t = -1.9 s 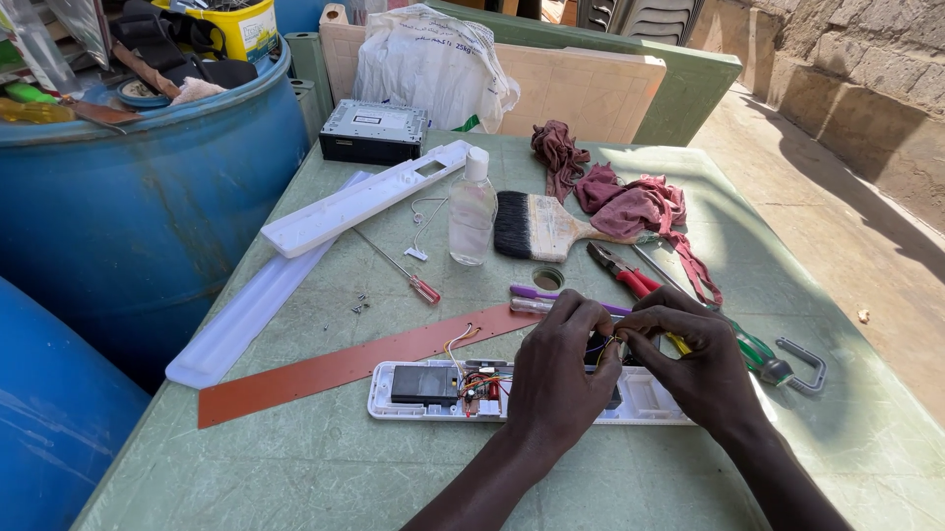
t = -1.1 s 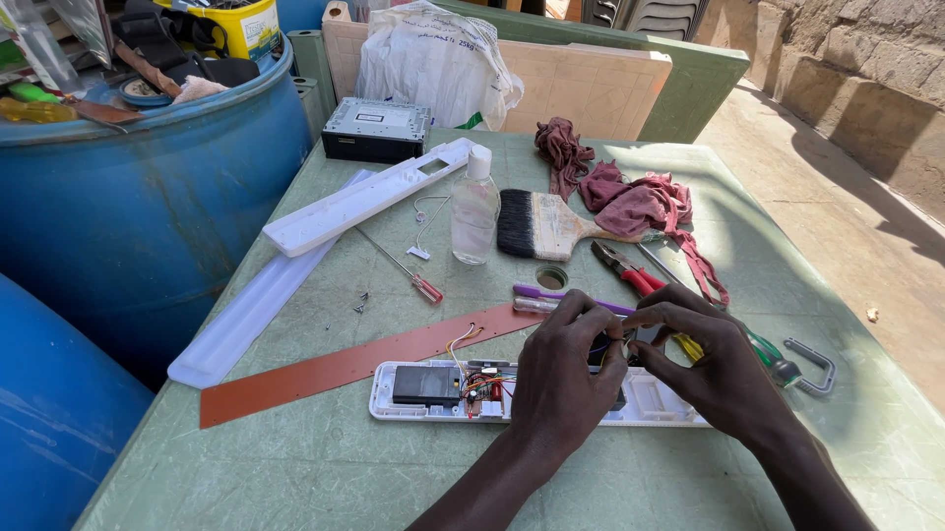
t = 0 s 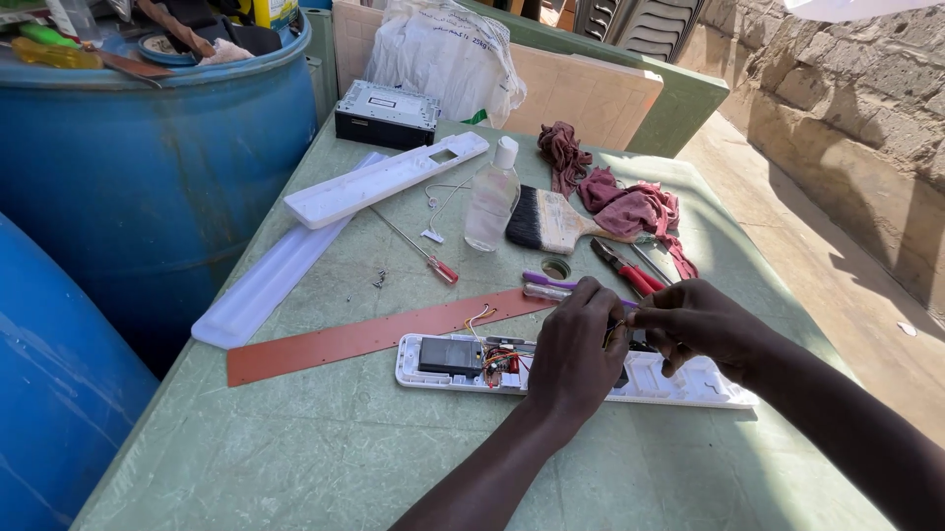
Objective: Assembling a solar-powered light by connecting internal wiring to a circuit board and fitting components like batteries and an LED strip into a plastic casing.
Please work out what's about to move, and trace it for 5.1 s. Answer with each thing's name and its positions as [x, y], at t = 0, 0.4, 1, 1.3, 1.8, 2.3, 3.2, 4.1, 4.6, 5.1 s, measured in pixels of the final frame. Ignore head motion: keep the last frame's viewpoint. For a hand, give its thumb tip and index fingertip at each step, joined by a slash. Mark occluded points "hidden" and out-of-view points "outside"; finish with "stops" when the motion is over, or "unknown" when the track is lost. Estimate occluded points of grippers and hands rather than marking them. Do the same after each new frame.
right hand: [622, 320]/[631, 338] [644, 331]/[625, 303] [630, 330]/[626, 328] [620, 322]/[638, 331] [639, 325]/[631, 307] [626, 324]/[634, 332] [641, 312]/[641, 326] [633, 335]/[625, 334] [635, 323]/[630, 329] [626, 332]/[621, 325]

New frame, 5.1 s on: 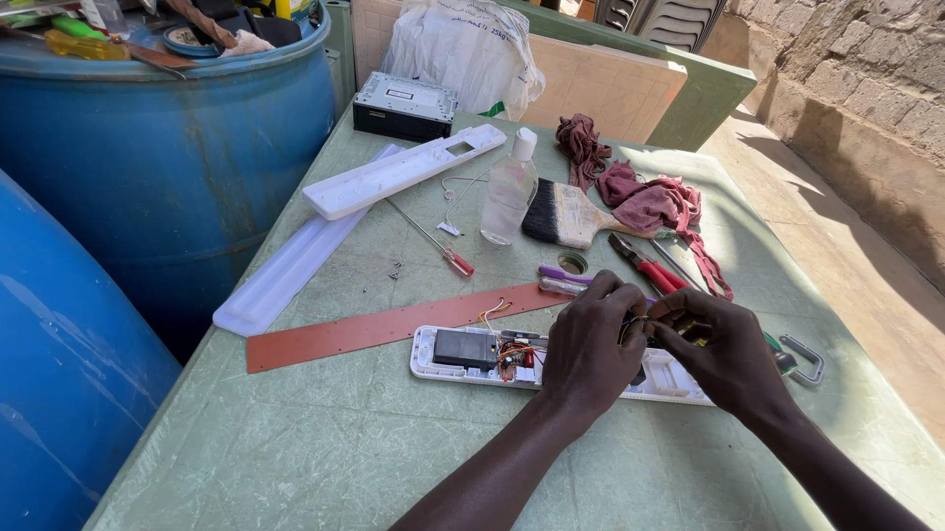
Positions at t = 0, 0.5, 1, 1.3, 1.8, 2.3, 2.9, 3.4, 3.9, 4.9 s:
right hand: [648, 327]/[643, 321] [647, 325]/[645, 319] [652, 328]/[646, 327] [641, 302]/[652, 333] [662, 324]/[657, 312] [659, 327]/[654, 325] [648, 318]/[647, 342] [659, 329]/[639, 306] [651, 318]/[648, 321] [661, 324]/[661, 332]

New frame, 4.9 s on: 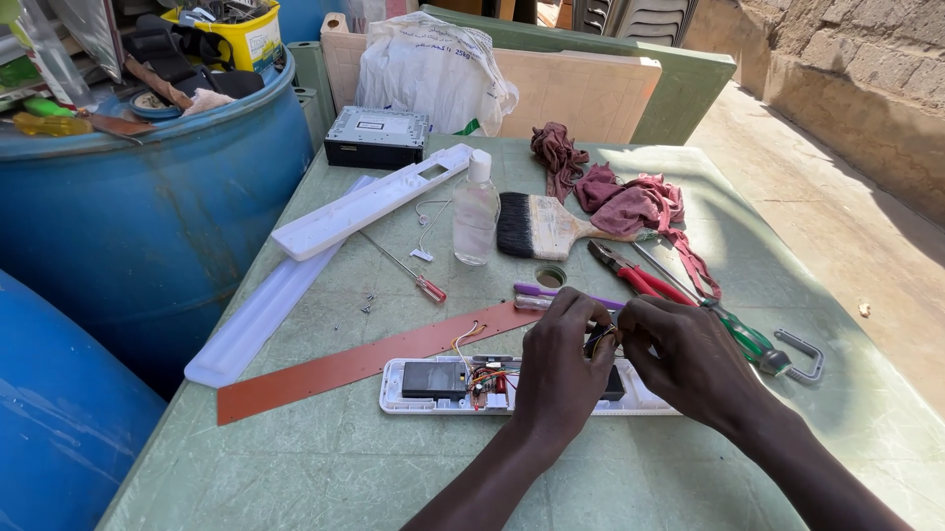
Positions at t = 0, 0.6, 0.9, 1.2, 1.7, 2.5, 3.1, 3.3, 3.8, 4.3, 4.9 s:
black battery pack: [596, 342] [621, 326] [621, 326] [621, 326] [621, 326] [621, 326] [644, 323] [657, 323] [643, 339] [628, 345] [633, 308]
black battery pack: hidden [673, 321] [673, 321] [673, 321] [673, 321] [673, 321] hidden hidden hidden [655, 346] [652, 344]
thin yellow wire: [605, 336] [603, 365] [604, 368] [600, 368] [600, 365] [593, 364] [603, 361] [612, 365] [609, 370] [604, 373] [599, 375]
left hand: [609, 336]/[605, 327] [574, 349]/[577, 337] [587, 355]/[579, 365] [577, 367]/[576, 367] [578, 363]/[574, 366] [578, 365]/[573, 363] [595, 336]/[604, 324] [620, 334]/[628, 308] [606, 324]/[621, 329] [652, 356]/[612, 311] [613, 318]/[619, 295]
right hand: [630, 336]/[630, 345] [670, 333]/[669, 332] [611, 385]/[596, 363] [594, 388]/[589, 372] [596, 386]/[598, 377] [623, 371]/[606, 354] [623, 337]/[622, 310] [644, 335]/[649, 318] [656, 348]/[625, 319] [659, 352]/[615, 328] [662, 350]/[636, 329]

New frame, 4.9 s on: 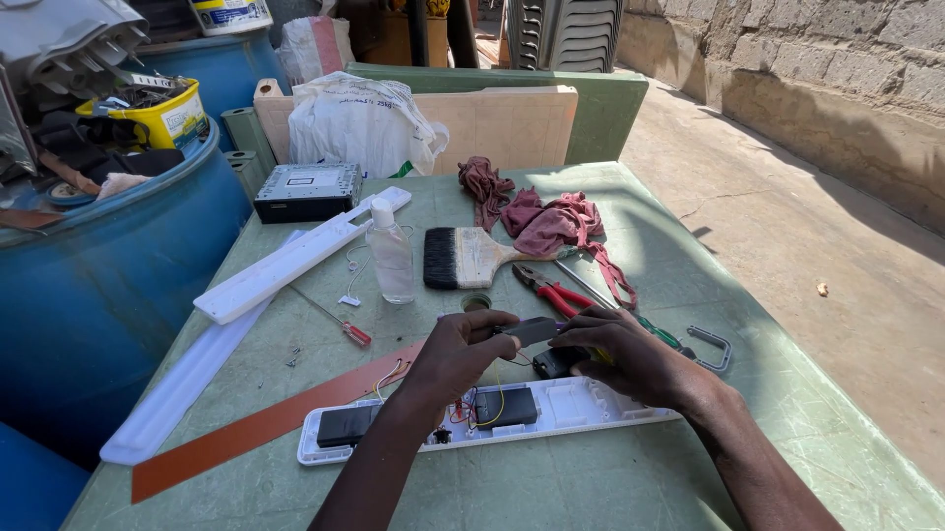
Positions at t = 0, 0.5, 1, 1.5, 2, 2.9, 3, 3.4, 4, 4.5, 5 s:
black battery pack: [532, 330] [531, 326] [583, 392] [587, 397] [578, 394] [584, 392] [583, 389] [582, 392] [583, 395] [581, 387] [583, 396]
black battery pack: [560, 361] [580, 355] [632, 446] [640, 461] stops
left hand: [513, 342]/[523, 319] [524, 349]/[532, 321] [570, 406]/[580, 383] [579, 418]/[581, 375] [528, 379]/[550, 352] [535, 390]/[556, 356] [541, 395]/[557, 361] [549, 400]/[556, 368] [540, 398]/[562, 377] [542, 393]/[570, 375] [562, 389]/[570, 369]
right hand: [571, 366]/[547, 348] [589, 367]/[567, 341] [637, 463]/[618, 429] [631, 422]/[616, 387] [589, 412]/[569, 380] [596, 410]/[576, 374] [600, 407]/[578, 370] [596, 408]/[576, 375] [593, 418]/[576, 381] [598, 390]/[587, 376] [589, 375]/[586, 385]

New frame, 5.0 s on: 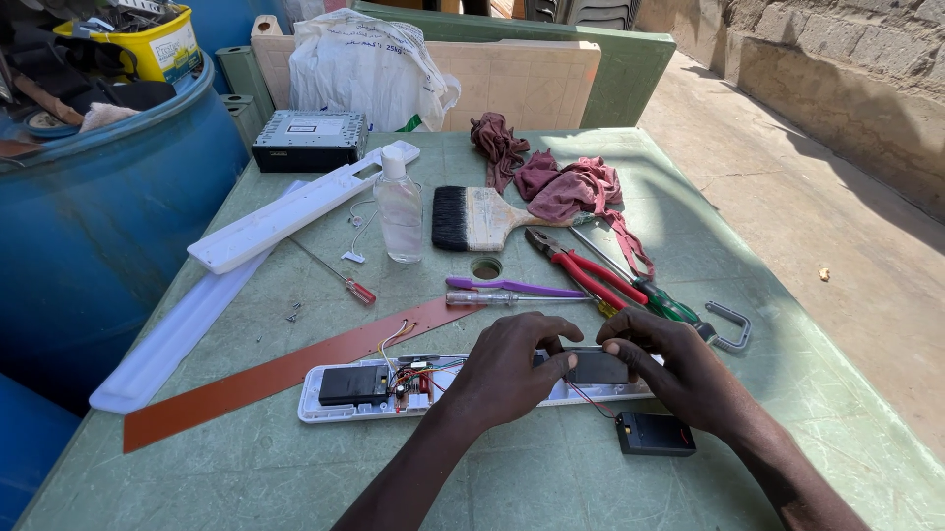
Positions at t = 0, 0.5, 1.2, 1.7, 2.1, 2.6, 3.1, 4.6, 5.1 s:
left hand: [574, 358]/[583, 338] [545, 350]/[577, 352] [562, 402]/[576, 351] [558, 410]/[568, 356] [572, 388]/[565, 358] [571, 388]/[569, 356] [573, 388]/[571, 353] [563, 389]/[560, 353] [564, 393]/[562, 353]
right hand: [605, 344]/[600, 355] [600, 343]/[604, 364] [612, 385]/[592, 353] [612, 383]/[594, 350] [611, 379]/[587, 353] [615, 374]/[593, 356] [617, 375]/[589, 357] [589, 383]/[586, 363] [591, 381]/[590, 361]

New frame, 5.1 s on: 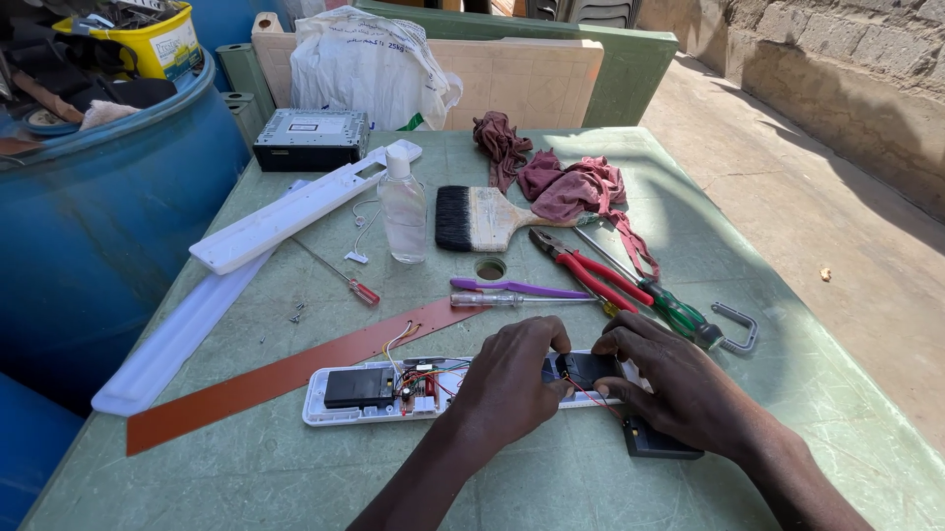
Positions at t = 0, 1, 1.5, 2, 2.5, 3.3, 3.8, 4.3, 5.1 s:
left hand: [569, 395]/[567, 354] [571, 413]/[570, 355] [573, 415]/[567, 354] [572, 411]/[563, 358] [584, 400]/[574, 354] [604, 391]/[593, 345] [604, 381]/[588, 355] [600, 382]/[587, 358] [600, 389]/[589, 359]
right hand: [597, 383]/[596, 362] [596, 390]/[584, 358] [608, 387]/[595, 348] [595, 392]/[574, 364] [590, 388]/[570, 354] [624, 376]/[608, 354] [622, 375]/[608, 350] [619, 380]/[607, 354] [622, 386]/[604, 355]

